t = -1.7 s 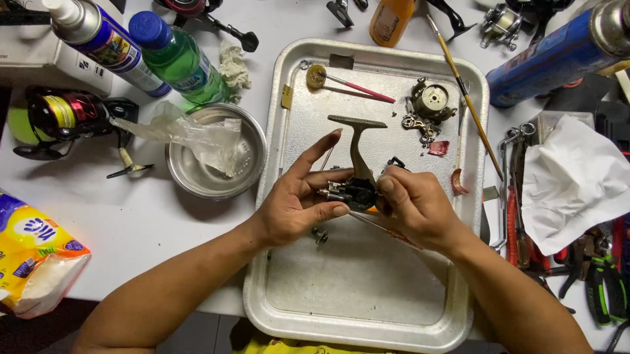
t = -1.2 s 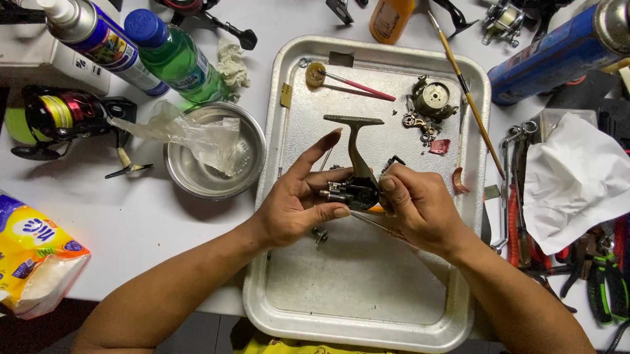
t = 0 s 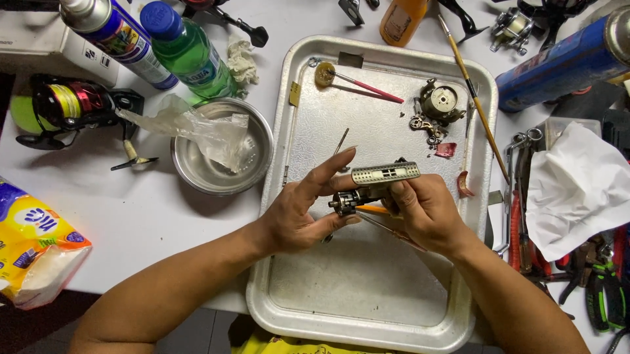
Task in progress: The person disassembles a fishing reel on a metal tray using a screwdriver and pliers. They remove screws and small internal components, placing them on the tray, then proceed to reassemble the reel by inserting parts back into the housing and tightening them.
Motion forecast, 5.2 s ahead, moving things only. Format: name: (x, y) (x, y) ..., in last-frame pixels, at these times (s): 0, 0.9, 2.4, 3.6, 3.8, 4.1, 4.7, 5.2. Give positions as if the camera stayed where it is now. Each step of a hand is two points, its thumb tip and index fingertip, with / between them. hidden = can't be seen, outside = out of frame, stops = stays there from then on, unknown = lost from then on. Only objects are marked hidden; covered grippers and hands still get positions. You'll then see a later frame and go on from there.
fishing reel body with metal foot: (364, 196) (363, 196) (342, 190) (330, 209) (330, 208) (336, 214) (335, 213) (323, 208)
white paper tissue: (577, 187) (577, 187) (577, 187) (385, 242) (379, 246) (379, 252) (374, 246) (544, 226)
left hand: (352, 218)/(348, 150) (351, 217)/(352, 145) (329, 194)/(337, 122) (311, 208)/(343, 127) (312, 210)/(341, 126) (313, 213)/(344, 129) (310, 210)/(339, 126) (308, 201)/(337, 124)
right hand: (396, 181)/(388, 209) (394, 183)/(397, 217) (527, 180)/(537, 158) (368, 212)/(375, 181) (377, 205)/(381, 188) (375, 205)/(371, 198) (379, 210)/(371, 203) (580, 201)/(574, 219)

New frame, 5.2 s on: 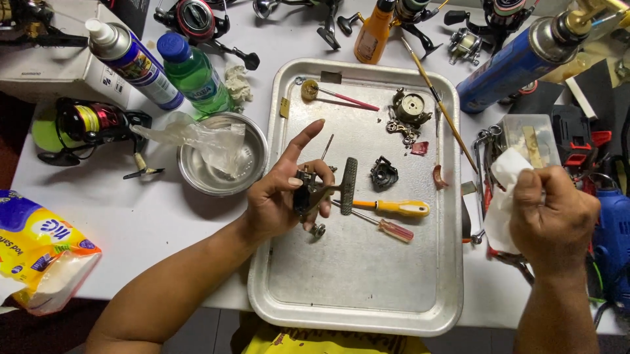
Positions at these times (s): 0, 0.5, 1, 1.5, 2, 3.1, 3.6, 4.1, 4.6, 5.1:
fishing reel body with metal foot: (311, 194) (297, 193) (303, 193) (304, 189) (302, 195) (302, 195) (303, 198) (302, 199) (305, 199) (322, 192)
white paper tissue: (505, 202) (510, 191) (505, 230) (560, 211) (547, 183) stops
metal tweezers: hidden hidden hidden hidden hidden hidden hidden hidden (451, 100) (403, 159)
long wooden paintbrush: (440, 103) (440, 103) (440, 103) (440, 103) (440, 103) (440, 103) (440, 103) (425, 107) (422, 100) (422, 100)
left hand: (297, 186)/(319, 124) (278, 153)/(306, 112) (287, 150)/(317, 122) (283, 145)/(313, 119) (288, 159)/(319, 127) (287, 157)/(324, 132) (290, 165)/(326, 134) (289, 166)/(327, 134) (296, 179)/(323, 133) (317, 208)/(319, 129)
right hand: (529, 176)/(530, 194) (511, 181)/(542, 159) (499, 213)/(499, 200) (568, 161)/(580, 145) (467, 95)/(464, 101) (445, 97)/(449, 96) (444, 101)/(456, 95) (436, 101)/(445, 102) (460, 89)/(461, 86) (395, 173)/(388, 159)

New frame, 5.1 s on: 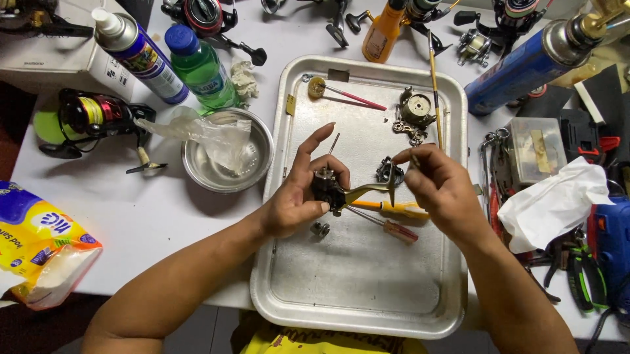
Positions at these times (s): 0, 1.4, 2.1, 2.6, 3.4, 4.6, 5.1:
fishing reel body with metal foot: (332, 192) (351, 212) (343, 219) (344, 221) (359, 214) (337, 171) (342, 178)
metal tweezers: (414, 160) (404, 192) (395, 203) (391, 211) (396, 198) (412, 175) (406, 185)
left hand: (326, 208)/(330, 127) (343, 209)/(358, 193) (336, 211)/(368, 194) (336, 214)/(365, 198) (357, 230)/(364, 206) (332, 166)/(334, 150) (343, 192)/(339, 166)
right hand: (406, 174)/(398, 159) (391, 203)/(381, 189) (387, 208)/(385, 198) (385, 222)/(382, 210) (390, 206)/(385, 196) (399, 188)/(402, 173) (404, 204)/(411, 199)

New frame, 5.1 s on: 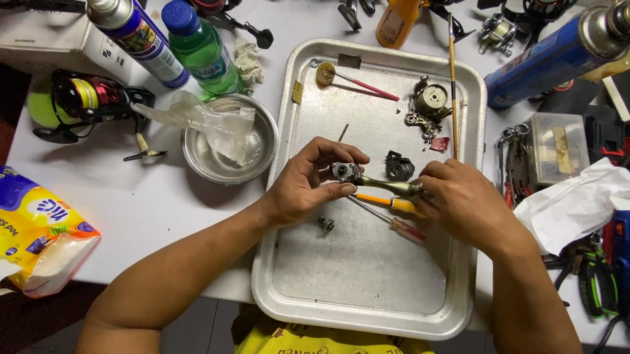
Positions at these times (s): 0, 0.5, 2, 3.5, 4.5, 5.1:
fishing reel body with metal foot: (350, 176) (347, 172) (334, 201) stops
yellow-handled screwdriver: (394, 204) (396, 205) (425, 196) (438, 211) (424, 221) (413, 213)
left hand: (351, 191)/(347, 163) (347, 185)/(342, 157) (353, 209)/(355, 191) (362, 213)/(354, 205) (358, 215)/(350, 206) (353, 209)/(346, 201)
right hand: (413, 202)/(420, 197) (404, 217)/(413, 207) (439, 206)/(442, 186) (440, 223)/(441, 203) (433, 233)/(427, 210) (426, 218)/(425, 205)

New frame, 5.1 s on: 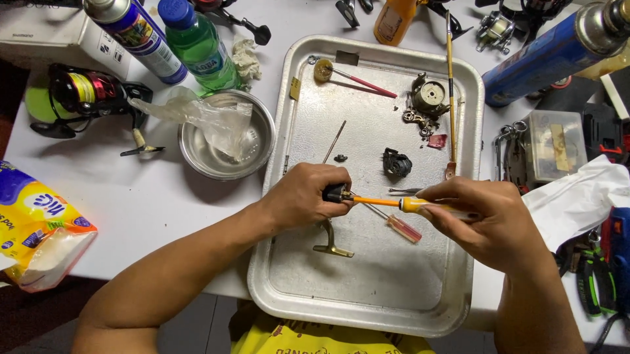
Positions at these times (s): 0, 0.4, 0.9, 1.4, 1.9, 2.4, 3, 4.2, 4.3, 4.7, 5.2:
left hand: (350, 205)/(344, 197) (350, 206)/(340, 196) (357, 214)/(339, 199) (344, 203)/(341, 195) (345, 203)/(339, 196) (344, 200)/(336, 193) (339, 212)/(327, 203) (351, 207)/(332, 194) (351, 206)/(333, 194) (351, 208)/(333, 198) (346, 207)/(331, 196)
right hand: (423, 213)/(422, 200) (424, 221)/(413, 200) (435, 218)/(423, 199) (426, 222)/(422, 199) (425, 222)/(421, 202) (422, 218)/(410, 201) (399, 212)/(402, 209) (414, 216)/(406, 194) (415, 216)/(406, 192) (410, 223)/(401, 199) (407, 222)/(397, 202)

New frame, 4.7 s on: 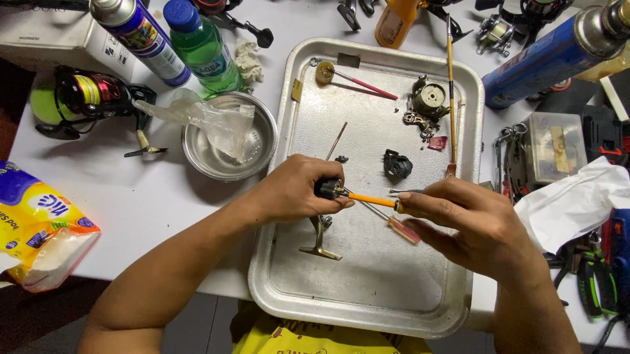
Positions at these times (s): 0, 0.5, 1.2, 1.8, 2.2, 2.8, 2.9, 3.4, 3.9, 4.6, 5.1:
yellow-handled screwdriver: (403, 206) (402, 210) (412, 200) (409, 195) (410, 191) (417, 192) (426, 183) (421, 184) (416, 187) (416, 183) (415, 179)
left hand: (351, 209)/(334, 198) (346, 208)/(332, 196) (348, 202)/(333, 194) (343, 197)/(339, 190) (344, 198)/(337, 190) (347, 198)/(338, 193) stops
right hand: (410, 223)/(402, 199) (407, 223)/(397, 202) (463, 197)/(434, 195) (447, 203)/(461, 174) (451, 198)/(459, 170) (457, 194)/(458, 177) (469, 185)/(475, 170) (461, 186)/(466, 171) (463, 210)/(459, 175) (457, 192)/(469, 165) (480, 193)/(454, 149)

